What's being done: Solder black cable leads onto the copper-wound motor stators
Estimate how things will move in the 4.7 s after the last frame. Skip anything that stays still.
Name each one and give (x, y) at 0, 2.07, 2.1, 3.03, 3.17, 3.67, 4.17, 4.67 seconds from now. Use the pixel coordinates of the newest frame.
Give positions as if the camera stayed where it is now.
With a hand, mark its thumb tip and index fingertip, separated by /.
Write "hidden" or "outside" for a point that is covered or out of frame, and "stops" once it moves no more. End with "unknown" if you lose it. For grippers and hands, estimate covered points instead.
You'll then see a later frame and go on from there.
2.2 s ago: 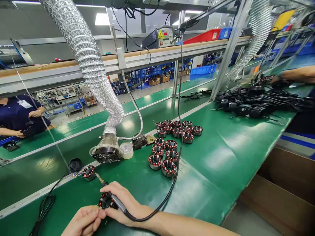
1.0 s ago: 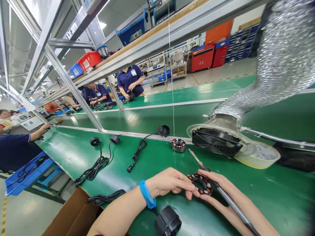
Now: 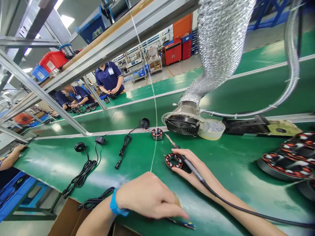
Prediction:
soldering iron: (190, 165) (188, 163) (186, 162) (193, 164) (191, 166) (198, 165) (209, 170) (207, 168)
black cable with round cap and leads: (170, 218) (158, 181) (158, 181) (159, 177) (159, 177) (153, 169) stops
left hand: (186, 216)/(179, 217) (165, 166)/(165, 164) (166, 165)/(165, 164) (171, 165)/(167, 166) (170, 163)/(167, 166) (160, 155)/(160, 158) stops
right hand: (174, 165)/(173, 152) (170, 163)/(174, 150) (169, 163)/(173, 151) (174, 159)/(175, 149) (173, 160)/(172, 152) (181, 154)/(177, 149) (185, 158)/(180, 161) (184, 157)/(179, 161)

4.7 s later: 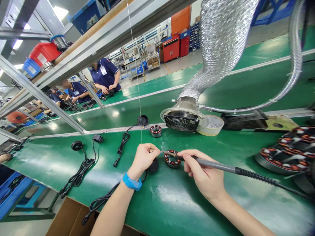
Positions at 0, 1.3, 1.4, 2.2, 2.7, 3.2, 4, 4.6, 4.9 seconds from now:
soldering iron: (207, 163) (209, 163) (209, 163) (179, 158) (182, 161) (186, 162) (219, 171) (218, 166) (223, 165)
left hand: (161, 151)/(159, 154) (161, 151)/(159, 154) (161, 151)/(159, 154) (165, 154)/(162, 160) (168, 158)/(161, 161) (163, 156)/(160, 159) (166, 157)/(163, 161) stops
right hand: (184, 153)/(178, 157) (186, 152)/(180, 156) (185, 152)/(180, 154) (169, 153)/(162, 145) (171, 155)/(163, 147) (173, 154)/(167, 146) (195, 157)/(187, 164) (195, 154)/(186, 160) (201, 153)/(191, 159)

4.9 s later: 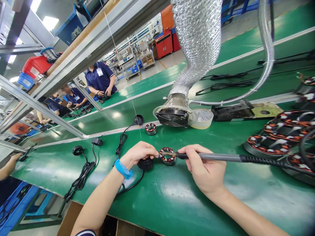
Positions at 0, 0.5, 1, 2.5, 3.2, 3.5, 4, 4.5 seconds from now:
soldering iron: (207, 157) (208, 158) (183, 158) (173, 165) (183, 165) (184, 162) (182, 161) (209, 174)
black cable with round cap and leads: (145, 163) (145, 163) (145, 163) (151, 168) (152, 168) (152, 170) stops
left hand: (158, 154)/(157, 158) (159, 154)/(157, 157) (160, 154)/(158, 157) (167, 158)/(159, 162) (166, 157)/(161, 161) (168, 157)/(162, 162) (168, 161)/(163, 165) (164, 158)/(161, 164)
right hand: (187, 147)/(180, 154) (186, 147)/(178, 152) (170, 150)/(164, 143) (169, 161)/(157, 149) (173, 159)/(167, 149) (172, 159)/(169, 148) (173, 160)/(169, 145) (188, 160)/(182, 158)

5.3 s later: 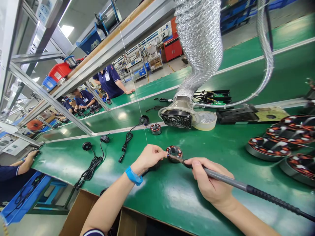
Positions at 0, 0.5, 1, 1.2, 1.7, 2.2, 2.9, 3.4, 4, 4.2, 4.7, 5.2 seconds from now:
soldering iron: (209, 173) (214, 170) (216, 169) (214, 167) (186, 158) (182, 157) stops
black cable with round cap and leads: (155, 166) (155, 165) (155, 165) (155, 165) (154, 165) (146, 159) (148, 159) (150, 161) (150, 161) (152, 162) (155, 163) (150, 161)
left hand: (167, 154)/(164, 160) (167, 154)/(163, 159) (167, 154)/(164, 159) (168, 154)/(164, 158) (168, 154)/(164, 158) (163, 157)/(156, 157) (165, 154)/(157, 155) (171, 156)/(160, 157) (167, 154)/(159, 155) (170, 152)/(158, 155) (176, 152)/(163, 155) (167, 152)/(158, 154)
right hand: (194, 160)/(186, 165) (197, 156)/(188, 160) (198, 157)/(190, 160) (196, 155)/(188, 157) (174, 157)/(173, 141) (174, 155)/(170, 144) (174, 155)/(171, 144) (173, 156)/(170, 144) (173, 159)/(170, 145) (173, 160)/(170, 145) (173, 161)/(170, 145) (173, 157)/(169, 145)

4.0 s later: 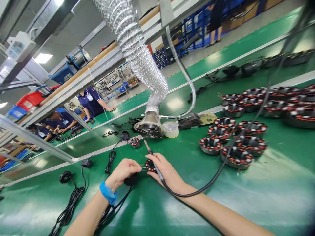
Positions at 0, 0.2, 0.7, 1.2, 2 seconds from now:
left hand: (145, 168)/(139, 170) (146, 165)/(138, 170) (151, 164)/(143, 169) (144, 165)/(138, 170) (146, 162)/(143, 166)

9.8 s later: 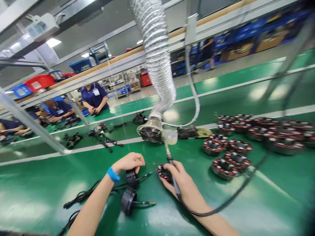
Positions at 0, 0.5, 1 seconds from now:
left hand: (145, 163)/(144, 165) (154, 173)/(150, 173) (159, 165)/(153, 171)

